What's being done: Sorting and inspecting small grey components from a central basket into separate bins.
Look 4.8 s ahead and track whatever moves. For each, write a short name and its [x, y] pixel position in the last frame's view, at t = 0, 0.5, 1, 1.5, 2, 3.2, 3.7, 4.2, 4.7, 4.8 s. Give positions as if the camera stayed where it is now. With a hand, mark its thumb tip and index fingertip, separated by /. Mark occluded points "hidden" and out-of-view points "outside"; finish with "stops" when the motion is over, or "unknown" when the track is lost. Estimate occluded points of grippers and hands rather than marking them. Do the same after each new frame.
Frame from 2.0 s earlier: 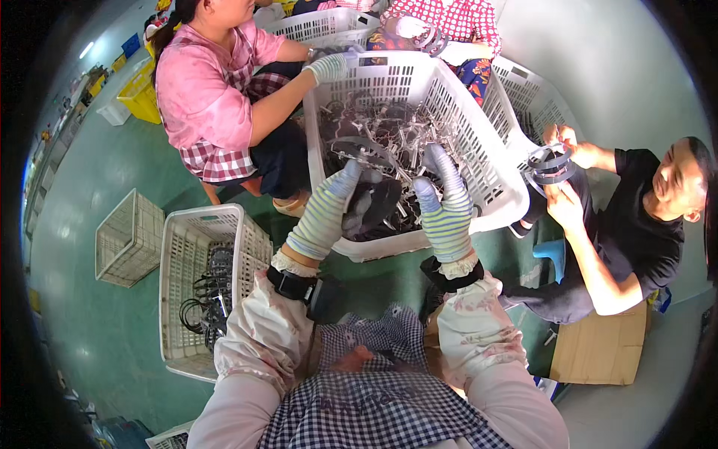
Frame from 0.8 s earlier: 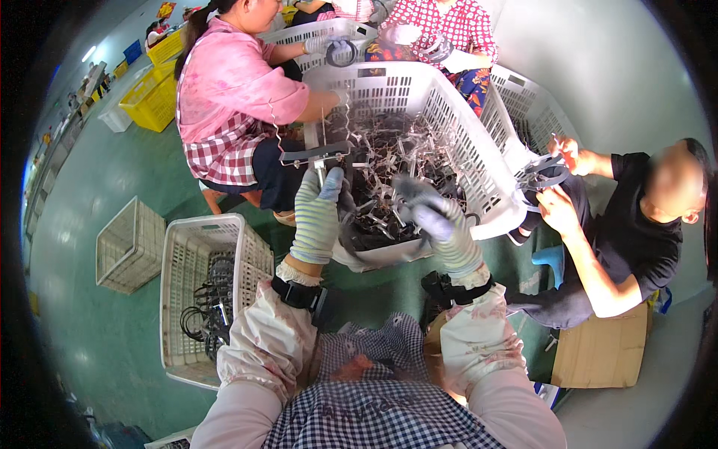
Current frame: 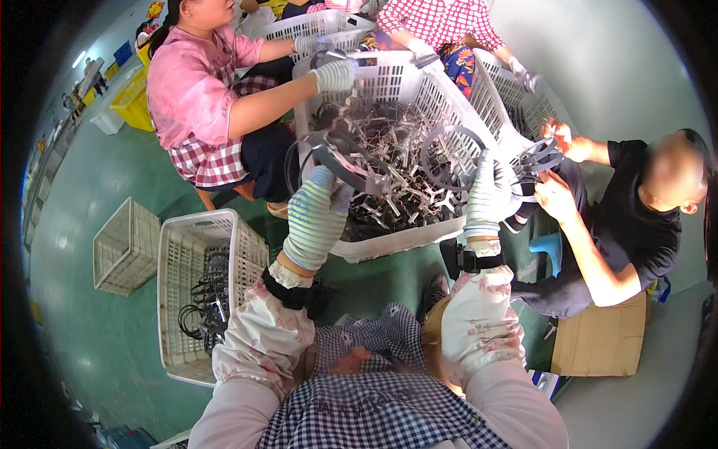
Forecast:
metal wire rack with grey rings: [346, 165] [386, 187] [392, 195] [396, 201] [395, 193] [362, 162] [352, 159] [326, 156] [368, 174] [376, 182]
grey ring: [453, 157] [445, 164] [437, 171] [417, 175] [410, 171] [376, 138] [361, 131] [329, 126] [389, 158] [395, 163]
grey ring: hidden hidden hidden hidden hidden [379, 221] [378, 218] [378, 206] [458, 155] [455, 157]
bunch of grey rings: [309, 166] [335, 179] [342, 190] [340, 195] hidden [359, 213] [358, 211] hidden hidden hidden
left hand: [353, 185]/[344, 167] [373, 206]/[369, 193] [380, 214]/[379, 196] [378, 217]/[374, 202] [384, 207]/[378, 197] [343, 170]/[376, 191] [329, 169]/[363, 181] [343, 169]/[345, 169] [366, 197]/[365, 178] [370, 202]/[368, 182]
right hand: [483, 154]/[482, 153] [484, 151]/[466, 139] [485, 161]/[457, 151] [422, 189]/[416, 168] [419, 182]/[420, 156] [442, 168]/[442, 140] [422, 175]/[416, 159] [392, 197]/[398, 187] [482, 167]/[476, 154] [485, 163]/[471, 153]

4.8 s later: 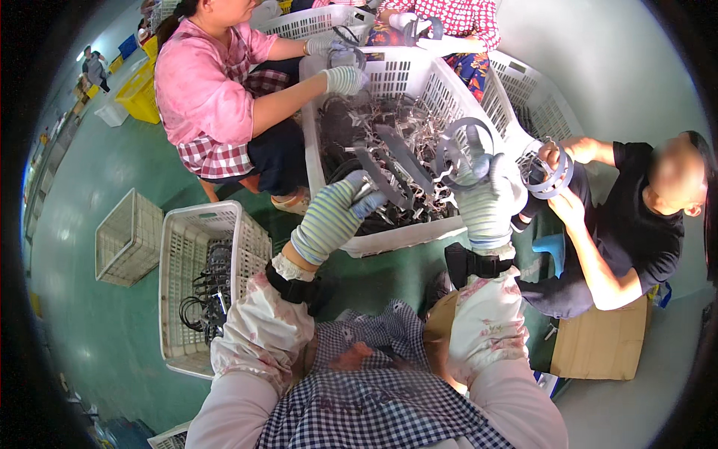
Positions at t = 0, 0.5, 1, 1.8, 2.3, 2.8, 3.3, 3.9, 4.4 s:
metal wire rack with grey rings: [385, 176] [400, 187] [396, 191] [232, 171] [168, 270] [190, 257] hidden hidden hidden
grey ring: [405, 158] [424, 178] [422, 183] [235, 155] hidden hidden hidden hidden hidden
grey ring: [464, 154] [452, 160] [443, 169] [237, 137] hidden hidden hidden hidden hidden
bunch of grey rings: hidden hidden hidden [231, 223] hidden hidden hidden [346, 186] [350, 192]
left hand: [379, 196]/[377, 176] [385, 202]/[381, 192] [380, 207]/[377, 196] [217, 206]/[234, 204] [163, 280]/[162, 285] [185, 275]/[185, 275] [179, 271]/[181, 272] [318, 166]/[325, 148] [338, 156]/[344, 145]
right hand: [494, 160]/[480, 151] [492, 168]/[469, 168] [450, 184]/[440, 165] [474, 154]/[453, 158] [430, 160]/[407, 164] [401, 171]/[386, 182] [432, 158]/[413, 165] [483, 153]/[475, 144] [427, 177]/[442, 178]

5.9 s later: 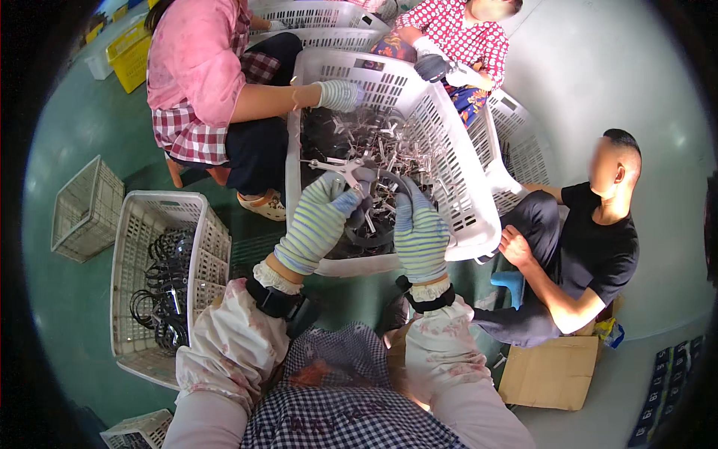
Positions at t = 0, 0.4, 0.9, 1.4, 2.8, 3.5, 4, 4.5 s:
metal wire rack with three prongs: [349, 171] [354, 169] [389, 208] [395, 212] [376, 193] [382, 181] [359, 151] [359, 152]
grey ring: [376, 210] [444, 200] [455, 189] [438, 198] [390, 184] [388, 167] [360, 143] [361, 146]
grey ring: hidden hidden hidden hidden hidden [384, 241] [374, 216] [385, 210]
left hand: [362, 189]/[369, 186] [358, 188]/[358, 180] [386, 219]/[385, 204] [384, 223]/[377, 214] [391, 210]/[389, 214] [371, 180]/[386, 210] [348, 157]/[367, 183] [354, 163]/[366, 180]
right hand: [400, 196]/[408, 182] [494, 189]/[472, 182] [500, 185]/[477, 175] [447, 220]/[444, 196] [394, 209]/[408, 179] [399, 212]/[419, 175] [401, 207]/[406, 197] [400, 202]/[409, 195]

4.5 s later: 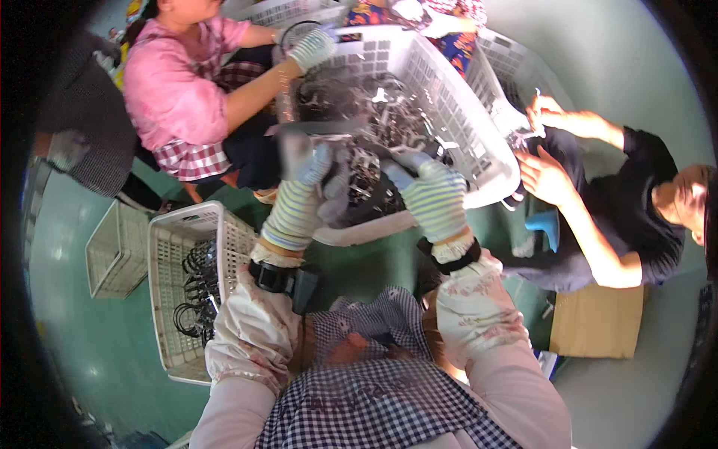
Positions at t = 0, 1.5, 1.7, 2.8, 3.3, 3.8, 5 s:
metal wire rack with three prongs: [323, 132] [376, 172] [377, 177] [384, 188] [317, 136] [328, 151] [389, 183]
grey ring: [323, 127] [379, 172] [380, 177] [387, 191] [315, 135] [326, 156] [386, 187]
grey ring: [376, 180] [444, 135] [439, 138] [406, 173] [321, 101] [327, 118] [413, 174]
grey ring: hidden hidden hidden hidden [356, 189] [380, 177] [446, 151]
left hand: [319, 145]/[340, 157] [370, 188]/[361, 174] [370, 194]/[368, 176] [371, 211]/[368, 197] [319, 150]/[345, 161] [347, 167]/[355, 152] [373, 201]/[375, 187]
right hand: [388, 169]/[399, 159] [482, 140]/[462, 130] [487, 144]/[469, 136] [415, 193]/[407, 194] [391, 180]/[394, 161] [407, 160]/[409, 152] [490, 148]/[474, 152]

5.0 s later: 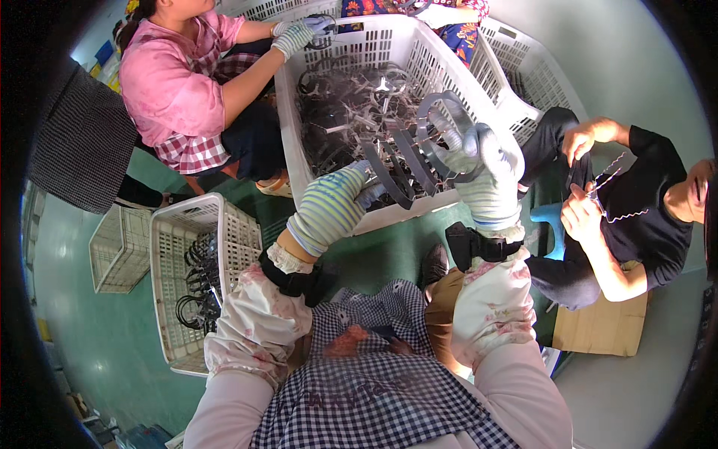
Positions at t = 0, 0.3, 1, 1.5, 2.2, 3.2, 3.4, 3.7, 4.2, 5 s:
metal wire rack with three prongs: [389, 172] [390, 175] [369, 159] [265, 168] [169, 252] hidden hidden hidden hidden hidden
grey ring: [386, 175] [387, 177] [363, 164] [266, 180] [169, 253] hidden hidden hidden hidden hidden
grey ring: [414, 162] [414, 164] [394, 152] [261, 137] [166, 247] hidden hidden hidden hidden hidden
grey ring: [448, 137] [442, 150] [423, 142] [257, 98] [163, 241] hidden hidden hidden hidden hidden
left hand: [372, 191]/[375, 176] [374, 193]/[374, 180] [361, 182]/[362, 162] [270, 196]/[300, 213] [183, 258]/[189, 266] [238, 145]/[254, 112] [288, 147]/[298, 129] [281, 135]/[288, 120] [276, 140]/[282, 127] [345, 126]/[361, 110]
right hand: [494, 134]/[477, 139] [456, 157]/[452, 158] [451, 140]/[439, 134] [483, 125]/[469, 104] [469, 120]/[448, 108] [485, 108]/[472, 96] [466, 110]/[460, 103] [388, 111]/[391, 108] [361, 143]/[362, 132] [389, 144]/[391, 132]

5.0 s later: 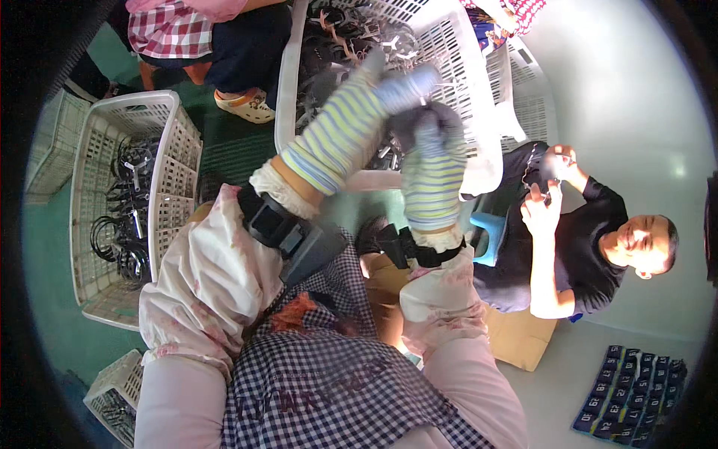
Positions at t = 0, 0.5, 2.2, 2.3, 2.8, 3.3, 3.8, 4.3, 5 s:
metal wire rack with three prongs: hidden [405, 93] [408, 110] [408, 110] [393, 116] [393, 96] [383, 110] [399, 137] [387, 130]
grey ring: [426, 123] [399, 135] [463, 133] [462, 133] [424, 125] [410, 75] [393, 86] [415, 106] [392, 110]
left hand: [422, 78]/[425, 67] [381, 73]/[410, 64] [376, 127]/[418, 75] [377, 128]/[417, 77] [385, 141]/[422, 69] [386, 106]/[360, 50] [382, 96]/[360, 60] [384, 120]/[381, 54] [376, 108]/[378, 83]
right hand: [433, 115]/[429, 101] [419, 136]/[422, 114] [483, 164]/[460, 154] [473, 161]/[453, 149] [413, 160]/[411, 141] [400, 155]/[448, 89] [403, 126]/[424, 104] [439, 140]/[446, 114] [414, 131]/[431, 111]

